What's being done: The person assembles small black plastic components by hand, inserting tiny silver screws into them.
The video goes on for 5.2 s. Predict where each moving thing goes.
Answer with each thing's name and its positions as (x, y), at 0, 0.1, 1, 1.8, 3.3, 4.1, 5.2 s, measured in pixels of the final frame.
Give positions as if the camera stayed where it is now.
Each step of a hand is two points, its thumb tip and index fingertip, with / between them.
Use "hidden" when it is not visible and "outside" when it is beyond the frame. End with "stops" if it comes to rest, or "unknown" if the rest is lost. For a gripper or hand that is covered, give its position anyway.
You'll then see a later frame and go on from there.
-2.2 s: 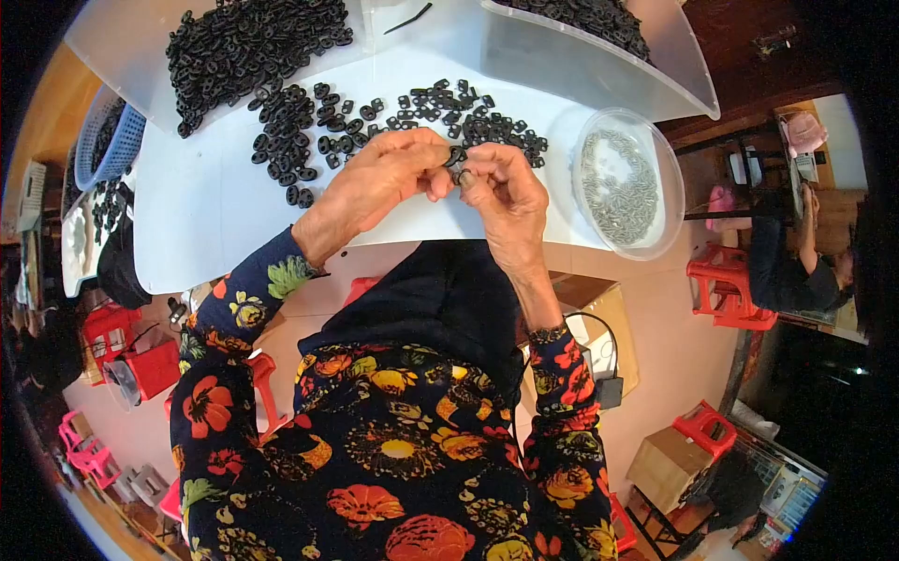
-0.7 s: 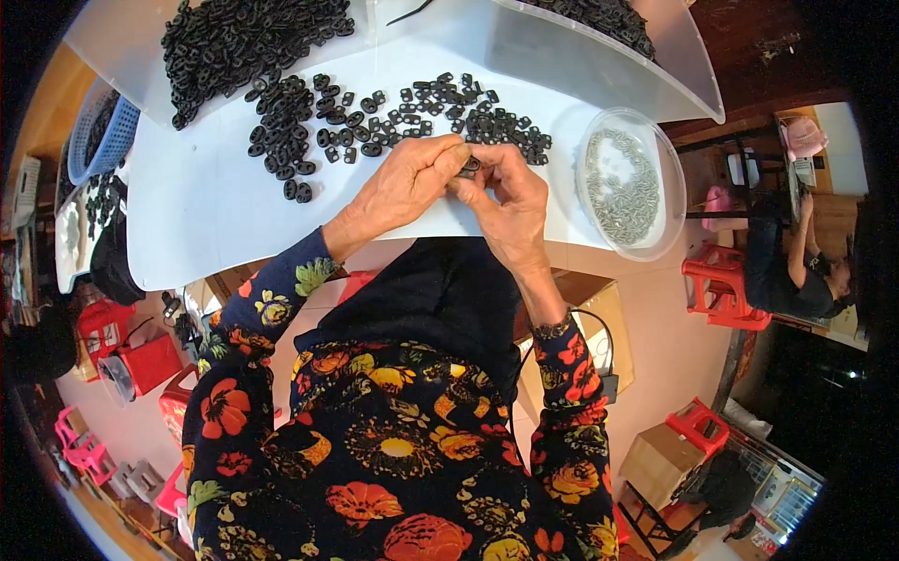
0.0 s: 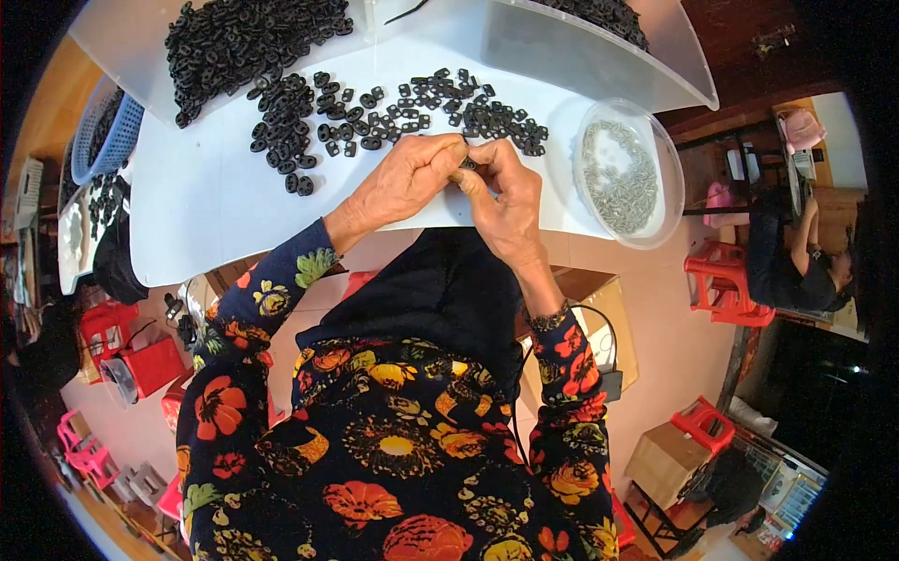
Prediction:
small black plastic insert: (377, 93) (377, 93) (377, 93) hidden (451, 156) (462, 154) (465, 173)
left hand: (466, 149)/(442, 167) (464, 149)/(442, 167) (474, 161)/(461, 171) (456, 187)/(449, 201) (435, 141)/(455, 153) (456, 158)/(470, 153) (458, 169)/(466, 172)
right hand: (454, 171)/(467, 158) (457, 168)/(469, 157) (487, 153)/(480, 141) (406, 86)/(398, 77) (464, 150)/(454, 138) (475, 151)/(476, 153) (616, 152)/(616, 151)

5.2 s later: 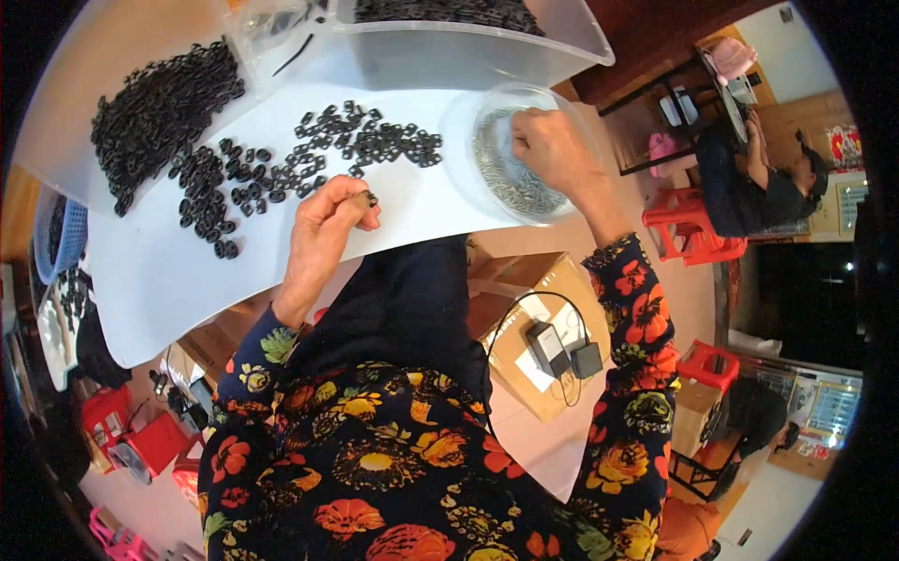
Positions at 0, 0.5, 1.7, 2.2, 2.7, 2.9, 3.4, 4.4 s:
black oval plastic shell: (264, 154) (264, 154) (264, 154) (264, 154) (264, 154) hidden hidden (363, 169)
left hand: (362, 198)/(370, 198) (361, 194)/(369, 193) (368, 208)/(374, 206) (364, 200)/(369, 199) (365, 203)/(370, 210) (280, 167)/(287, 163) (266, 155)/(272, 143) (352, 170)/(360, 188)
right hand: (522, 135)/(523, 133) (396, 195)/(391, 192) (377, 188)/(382, 193) (377, 177)/(378, 187) (370, 186)/(372, 187) (377, 185)/(380, 183) (381, 187)/(384, 184) (378, 185)/(379, 166)

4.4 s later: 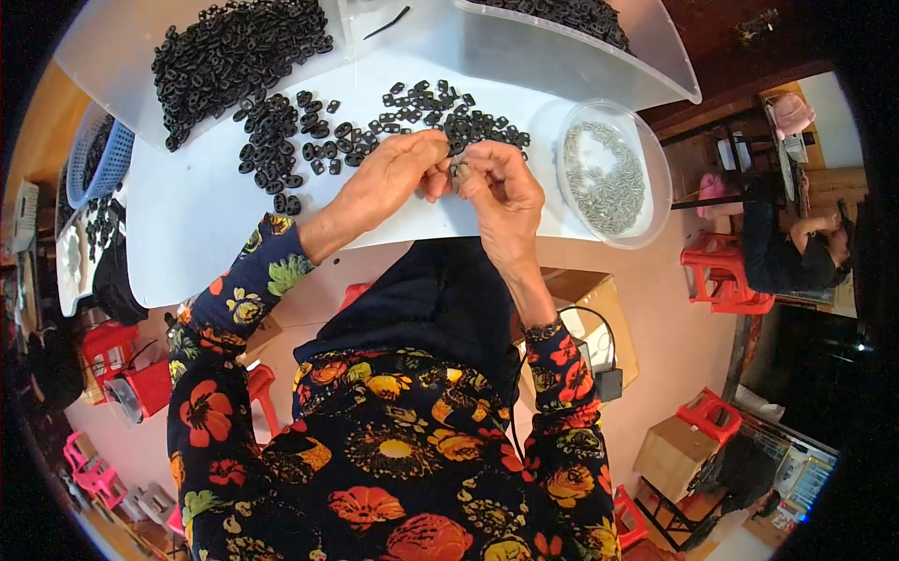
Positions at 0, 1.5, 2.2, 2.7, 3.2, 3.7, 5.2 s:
black oval plastic shell: (451, 151) (464, 152) (468, 151) (469, 162) (469, 164) (472, 168) (471, 159)
left hand: (440, 151)/(443, 170) (450, 148)/(445, 170) (456, 150)/(446, 172) (458, 152)/(448, 173) stops

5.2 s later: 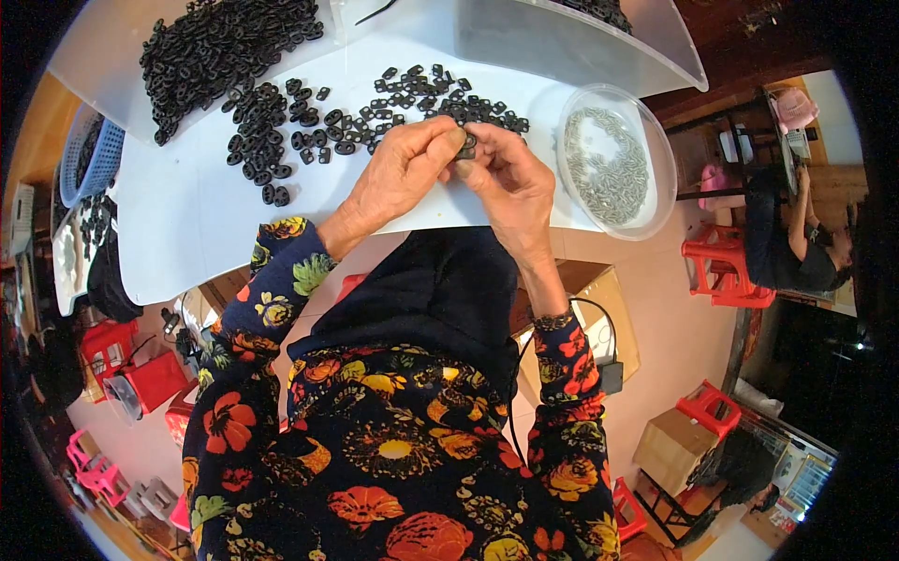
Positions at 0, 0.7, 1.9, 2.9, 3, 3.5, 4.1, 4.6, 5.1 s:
left hand: (459, 135)/(455, 158) (454, 139)/(444, 159) (455, 134)/(443, 152) (448, 129)/(444, 148) (449, 129)/(444, 148) (449, 135)/(440, 155) (451, 138)/(437, 153) (454, 136)/(441, 156) (457, 140)/(447, 154)
right hand: (461, 166)/(470, 130) (469, 158)/(480, 129) (467, 155)/(474, 127) (468, 148)/(477, 123) (468, 148)/(477, 123) (454, 166)/(461, 132) (454, 165)/(464, 138) (464, 159)/(467, 125) (469, 157)/(477, 128)

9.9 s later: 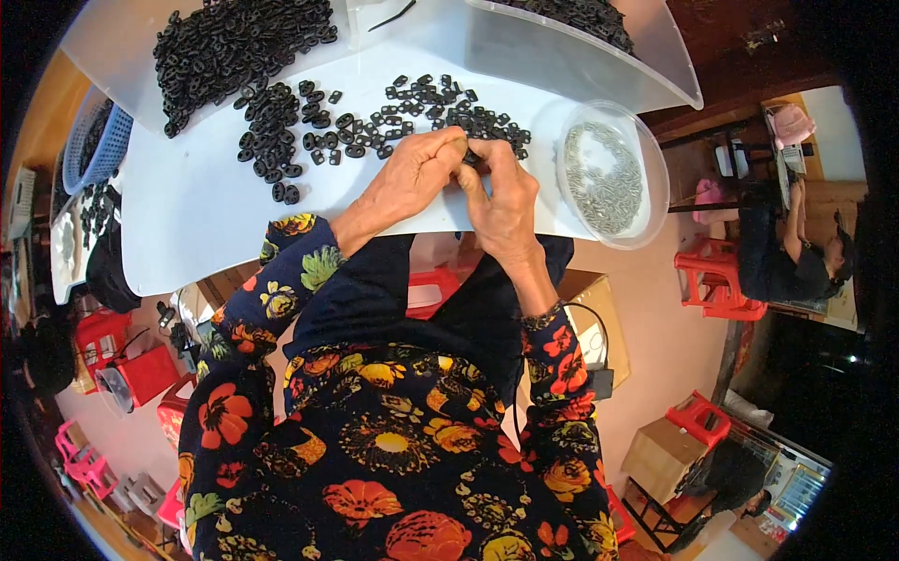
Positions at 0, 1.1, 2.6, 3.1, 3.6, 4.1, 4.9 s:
small black plastic insert: (334, 97) (334, 97) (334, 97) (369, 114) (410, 137) (446, 163) (445, 166)
left hand: (457, 145)/(453, 161) (462, 144)/(451, 160) (455, 193)/(446, 200) (452, 193)/(446, 201) (421, 159)/(431, 174) (434, 155)/(441, 171) (431, 166)/(443, 172)
right hand: (458, 164)/(474, 147) (472, 159)/(473, 143) (379, 101)/(374, 94) (358, 101)/(357, 92) (419, 126)/(416, 126) (452, 152)/(445, 150) (490, 149)/(489, 146)

